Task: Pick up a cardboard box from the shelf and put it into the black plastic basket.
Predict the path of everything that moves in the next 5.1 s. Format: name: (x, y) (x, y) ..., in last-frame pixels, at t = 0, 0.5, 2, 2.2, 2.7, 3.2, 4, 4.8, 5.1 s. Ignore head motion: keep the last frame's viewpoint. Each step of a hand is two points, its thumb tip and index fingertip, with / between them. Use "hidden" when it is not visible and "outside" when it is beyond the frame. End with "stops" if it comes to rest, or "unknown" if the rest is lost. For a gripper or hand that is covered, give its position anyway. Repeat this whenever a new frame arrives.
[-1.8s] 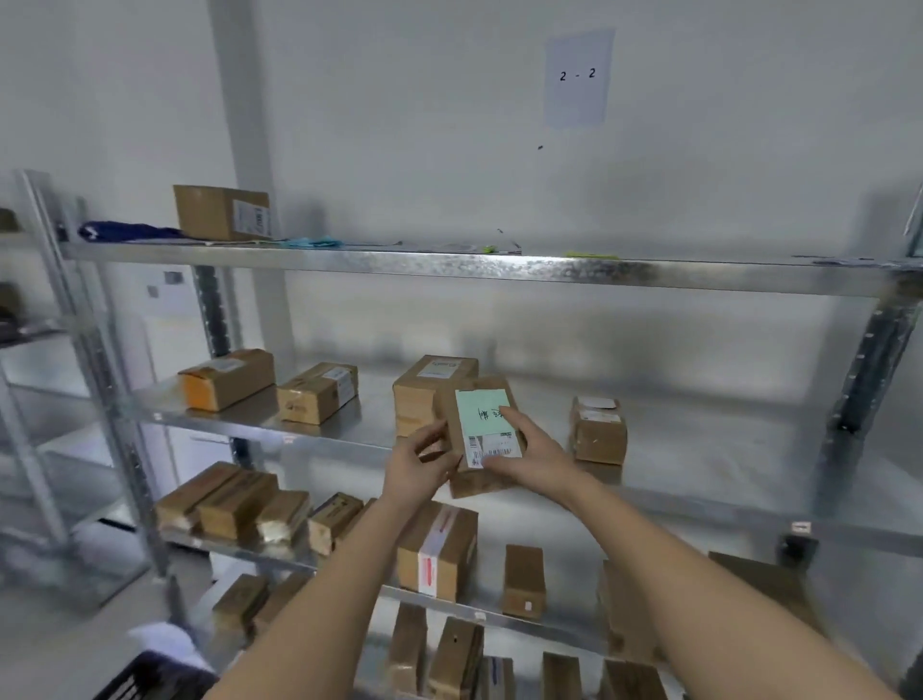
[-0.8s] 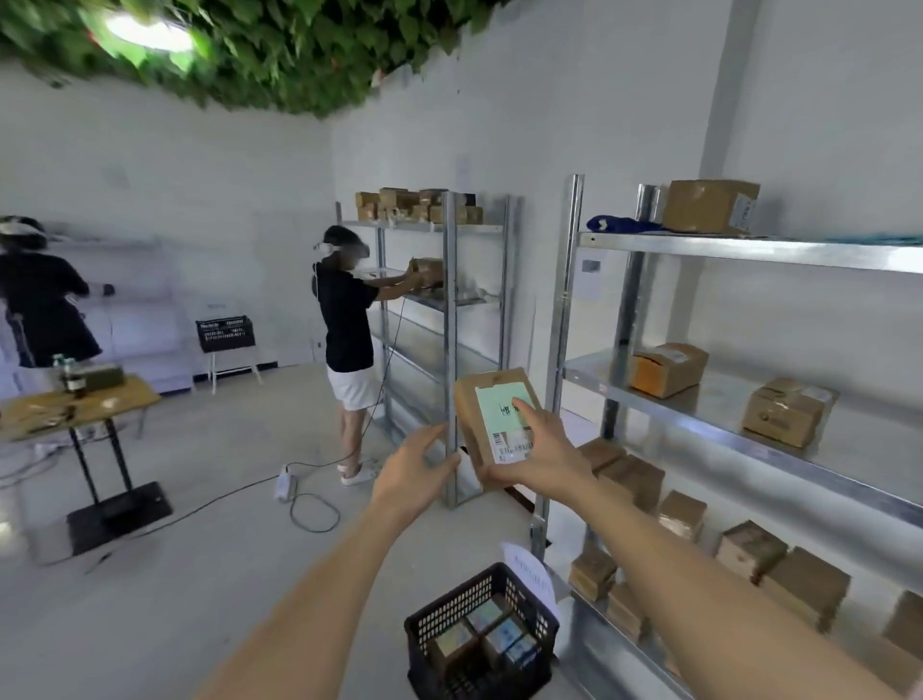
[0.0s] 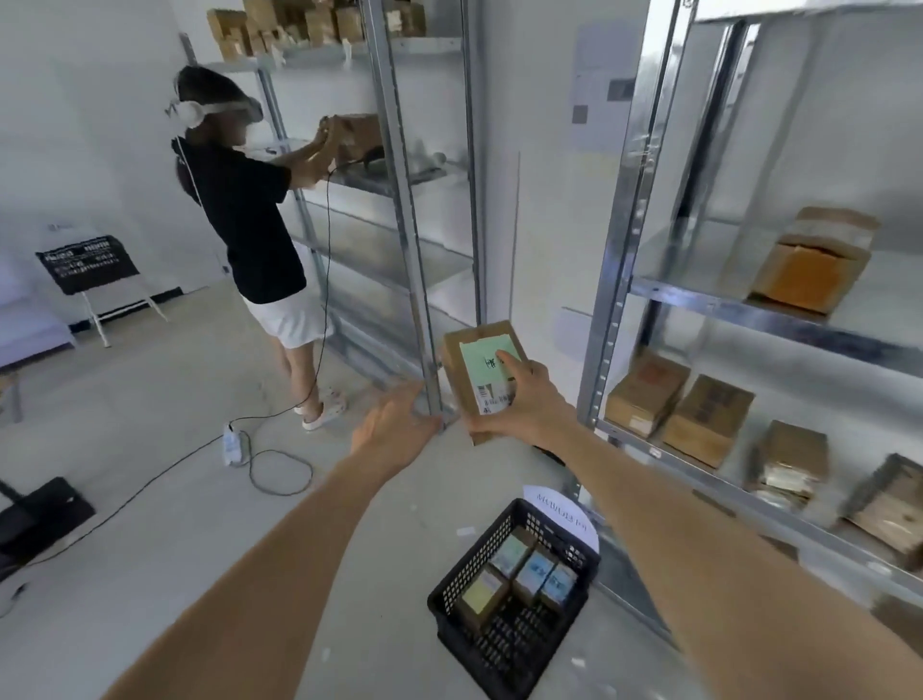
small cardboard box with green note: (486, 375) (524, 419) (510, 615) stops
left hand: (446, 415)/(428, 383) (488, 434)/(485, 416) (490, 602)/(494, 586) (490, 607)/(493, 590) (509, 551)/(513, 535) (570, 420)/(579, 399) (645, 363)/(643, 345) (643, 392)/(638, 380) (638, 393)/(640, 380)
right hand: (460, 424)/(501, 351) (497, 442)/(536, 407) (493, 618)/(518, 608) (498, 616)/(518, 608) (522, 562)/(539, 551) (585, 439)/(609, 419) (658, 374)/(681, 355) (646, 400)/(654, 384) (660, 405)/(674, 380)

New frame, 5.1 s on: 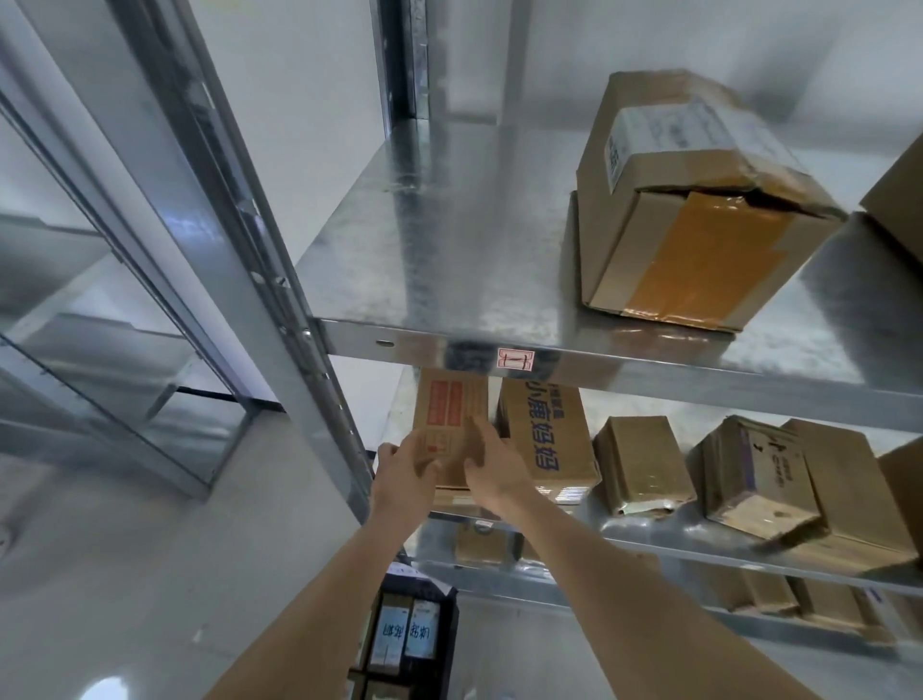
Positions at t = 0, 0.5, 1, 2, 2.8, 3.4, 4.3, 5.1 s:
long cardboard box with red print and green note: (448, 430) (450, 428) (461, 488) (505, 661) (519, 678) outside (300, 664) (343, 628)
left hand: (432, 458)/(430, 428) (440, 478)/(429, 441) (431, 553)/(410, 504) unknown
right hand: (470, 462)/(476, 407) (476, 482)/(492, 412) (473, 544)/(506, 497) unknown

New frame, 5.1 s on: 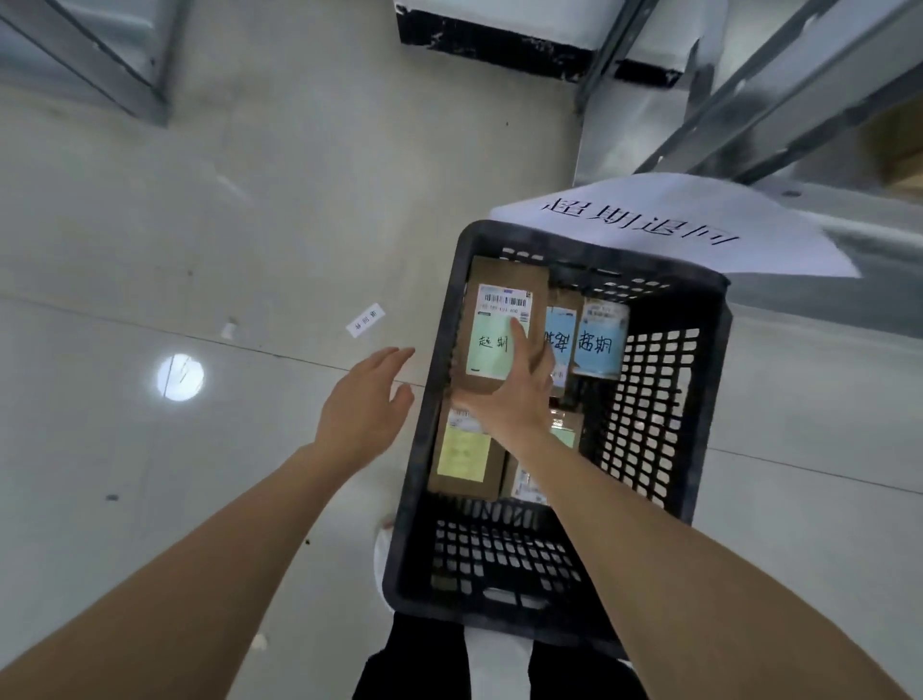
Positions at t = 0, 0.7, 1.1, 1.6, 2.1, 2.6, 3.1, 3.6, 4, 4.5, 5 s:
left hand: (404, 380)/(407, 343) (438, 377)/(430, 332) outside/(886, 128) unknown
right hand: (441, 390)/(514, 316) (507, 397)/(534, 329) outside unknown

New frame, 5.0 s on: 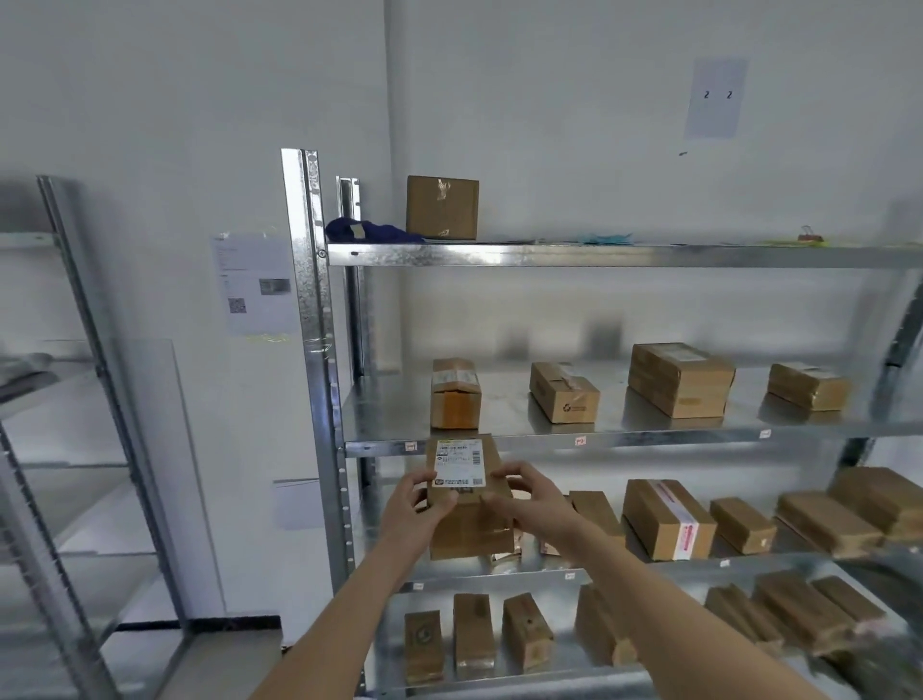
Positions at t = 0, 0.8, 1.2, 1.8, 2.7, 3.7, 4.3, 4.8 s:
cardboard box with blue lettering and white label: (467, 494) (464, 531) (449, 533) (443, 528) stops
small cardboard box with blue note: (504, 529) (504, 529) (504, 529) (504, 529) (499, 530) (499, 536) (510, 514) (537, 487)
left hand: (457, 493)/(441, 474) (468, 547)/(449, 514) (456, 546)/(439, 523) (445, 545)/(429, 520) (509, 523)/(493, 501) (511, 537)/(487, 506) (508, 487)/(502, 487) (542, 498)/(518, 465)
right hand: (480, 493)/(490, 472) (475, 546)/(477, 514) (462, 554)/(463, 525) (449, 544)/(452, 516) (510, 520)/(509, 500) (516, 539)/(513, 499) (520, 501)/(523, 491) (560, 504)/(569, 460)

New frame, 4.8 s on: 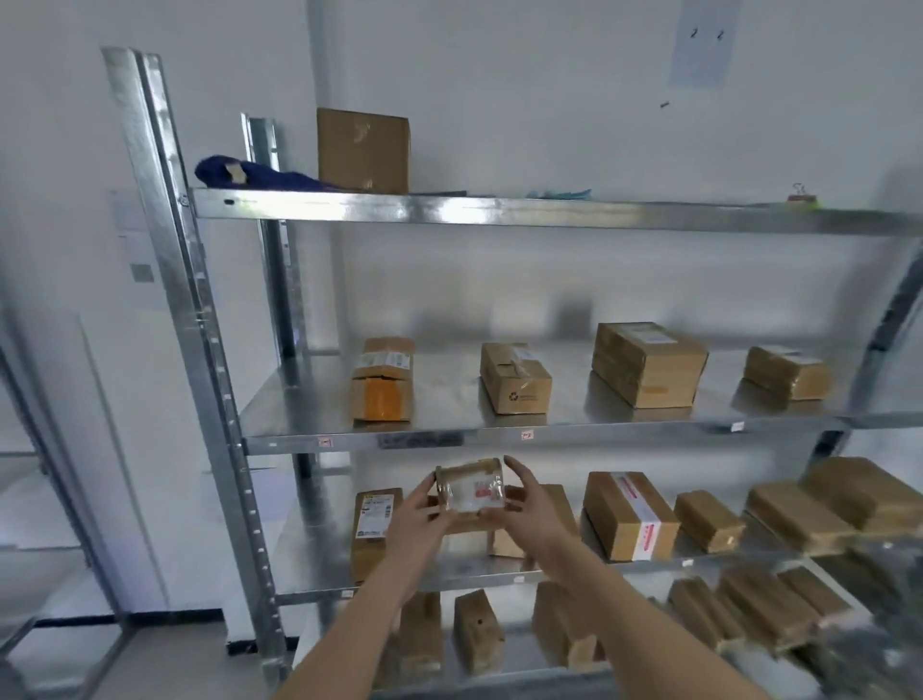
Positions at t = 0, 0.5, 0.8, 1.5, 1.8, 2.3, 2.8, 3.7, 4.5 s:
small cardboard box with blue note: (470, 491) (511, 530) (495, 561) (203, 644) outside outside outside outside outside
left hand: (462, 511)/(438, 470) (493, 531)/(479, 521) (471, 588)/(449, 540) (120, 689)/(146, 651) outside outside outside outside outside
right hand: (483, 519)/(500, 464) (525, 538)/(541, 516) (515, 583)/(508, 524) outside/(223, 590) outside/(195, 657) outside/(250, 699) outside outside outside

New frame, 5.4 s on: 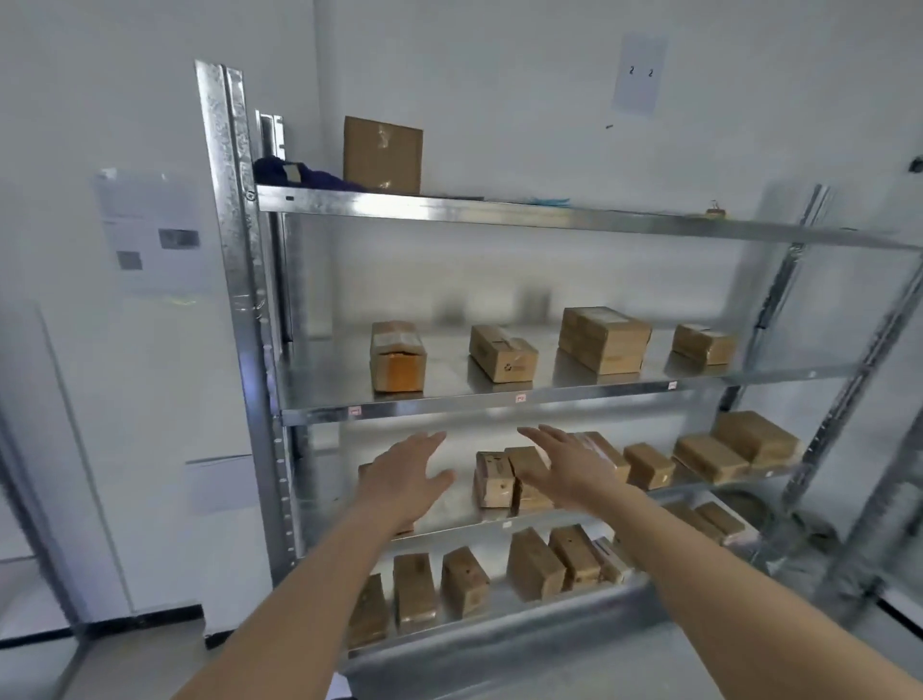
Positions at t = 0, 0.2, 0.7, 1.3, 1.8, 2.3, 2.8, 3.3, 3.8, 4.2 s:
small cardboard box with purple stripe: (493, 478) (493, 478) (493, 478) (493, 478) (496, 479) (493, 480) (498, 457) (528, 460) (534, 446) (532, 440)
left hand: (456, 468)/(444, 430) (511, 448)/(494, 415) (541, 452)/(523, 426) (499, 462)/(490, 450) (498, 470)/(490, 456) (501, 478)/(486, 460) (503, 469)/(488, 443) (527, 435)/(526, 439) (550, 453)/(517, 425) (548, 434)/(530, 423)
right hand: (517, 467)/(518, 424) (576, 447)/(570, 415) (590, 459)/(580, 433) (523, 462)/(519, 454) (507, 473)/(503, 459) (509, 473)/(501, 457) (516, 465)/(512, 441) (541, 442)/(540, 439) (557, 451)/(557, 418) (551, 438)/(556, 427)

